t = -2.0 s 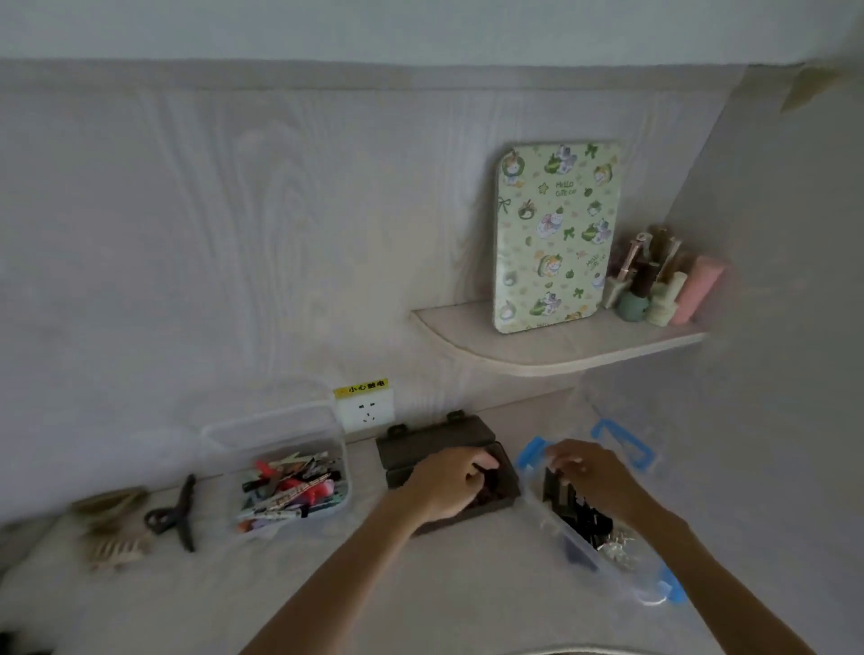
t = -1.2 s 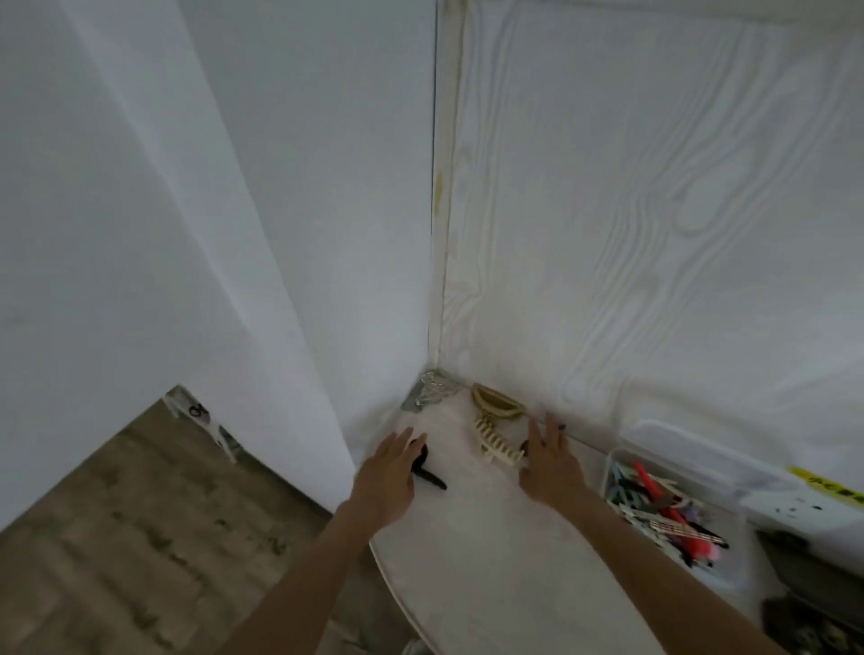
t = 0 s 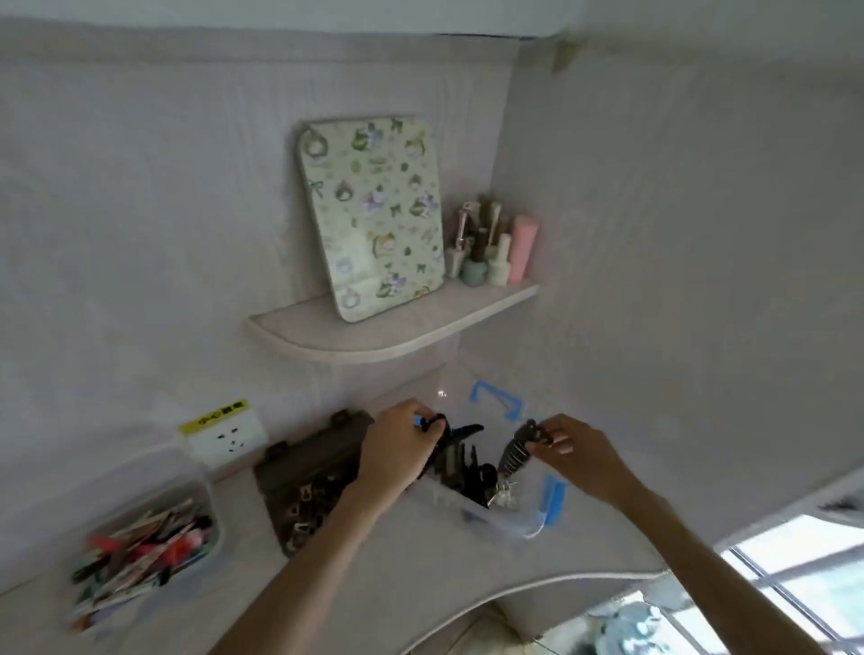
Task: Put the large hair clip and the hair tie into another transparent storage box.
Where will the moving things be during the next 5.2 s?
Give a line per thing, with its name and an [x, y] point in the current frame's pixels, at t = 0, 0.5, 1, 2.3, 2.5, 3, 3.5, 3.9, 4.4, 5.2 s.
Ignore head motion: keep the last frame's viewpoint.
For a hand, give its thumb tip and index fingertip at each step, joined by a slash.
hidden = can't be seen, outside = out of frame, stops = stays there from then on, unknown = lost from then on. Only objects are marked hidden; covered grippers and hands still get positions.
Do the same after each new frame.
black claw hair clip: [445, 438] [488, 470] [476, 477] hidden hidden hidden hidden hidden hidden hidden
dark brown claw hair clip: [518, 451] [514, 505] stops
tan semicircular hair clip: hidden hidden hidden outside outside [37, 529] [434, 433] [459, 443] hidden hidden
cream claw hair clip: hidden hidden hidden outside outside [278, 490] [496, 457] [499, 482] [506, 483] [506, 483]
left hand: [442, 415]/[435, 420] [483, 439]/[470, 454] [445, 429]/[420, 460] outside outside [57, 497]/[87, 541] [444, 414]/[434, 447] [471, 453]/[444, 452] [347, 456]/[339, 476] outside
right hand: [527, 452]/[536, 442] [510, 493]/[518, 476] [479, 444]/[472, 436] outside outside [285, 492]/[274, 479] [513, 476]/[509, 455] [489, 456]/[518, 458] [419, 448]/[418, 463] outside

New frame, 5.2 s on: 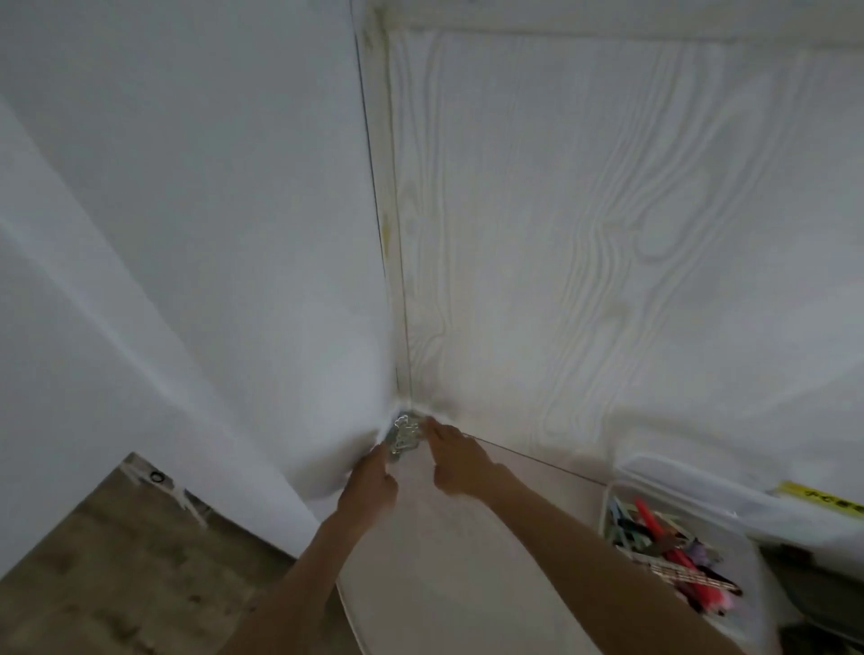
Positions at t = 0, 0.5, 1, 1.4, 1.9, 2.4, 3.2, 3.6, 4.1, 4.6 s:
silver openwork hair clip: [405, 434] [450, 505] [783, 611] outside outside outside hidden hidden hidden hidden
left hand: [382, 474]/[390, 437] [460, 517]/[449, 505] [768, 585]/[792, 575] outside outside outside outside outside outside outside
right hand: [442, 464]/[423, 417] [457, 513]/[466, 492] [788, 573]/[768, 572] outside outside outside outside outside outside outside

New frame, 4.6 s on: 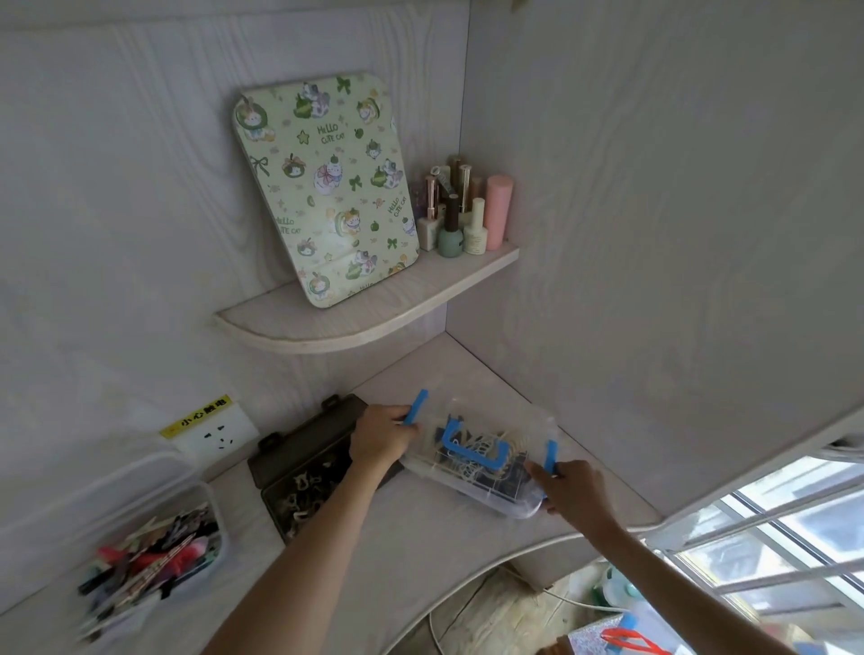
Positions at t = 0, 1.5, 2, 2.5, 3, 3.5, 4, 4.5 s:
clear storage box with blue latches: [477, 462] [438, 362] stops
clear lid with blue handle: [478, 443] [440, 347] stops
dark hinged storage box: [316, 469] [316, 469] [326, 467] [339, 494] [341, 516] [343, 510] [323, 445] [334, 410]
left hand: [417, 426]/[416, 409] [408, 375]/[399, 388] [245, 482]/[253, 479] [251, 479]/[276, 498] [314, 545]/[315, 502] [321, 590]/[325, 534] [312, 476]/[311, 438] [315, 440]/[322, 404]
right hand: [530, 461]/[538, 488] [465, 350]/[466, 371] [379, 409]/[380, 418] [384, 412]/[377, 437] [391, 492]/[372, 474] [401, 518]/[372, 491] [379, 445]/[402, 423] [370, 406]/[374, 414]

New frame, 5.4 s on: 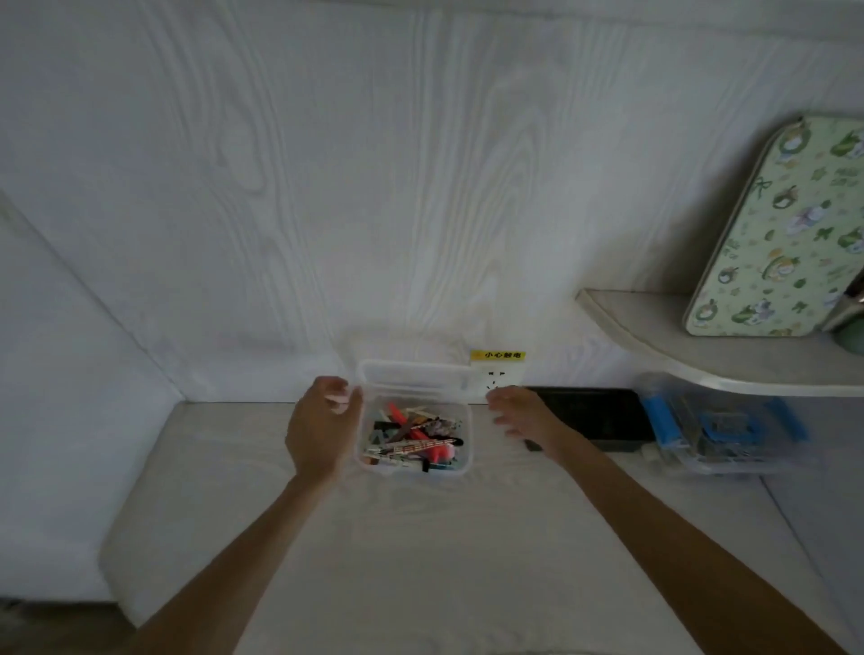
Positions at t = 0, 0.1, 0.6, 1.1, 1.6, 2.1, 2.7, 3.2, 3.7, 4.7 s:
clear box of colorful hairpins: [414, 436] [414, 436] [413, 435] [398, 428] [410, 429] [413, 428] [415, 428] [414, 429] [417, 419] [476, 423]
left hand: [357, 384]/[350, 389] [369, 406]/[362, 406] [410, 430]/[403, 406] [364, 409]/[357, 405] [373, 472]/[394, 433] [372, 481]/[391, 436] [383, 467]/[394, 439] [376, 491]/[400, 429] [377, 493]/[397, 445] [453, 456]/[475, 416]
right hand: [487, 398]/[484, 402] [467, 418]/[474, 425] [430, 426]/[431, 415] [477, 400]/[479, 386] [440, 490]/[440, 436] [465, 471]/[443, 436] [445, 484]/[445, 446] [445, 493]/[435, 430] [444, 478]/[435, 427] [516, 490]/[495, 429]

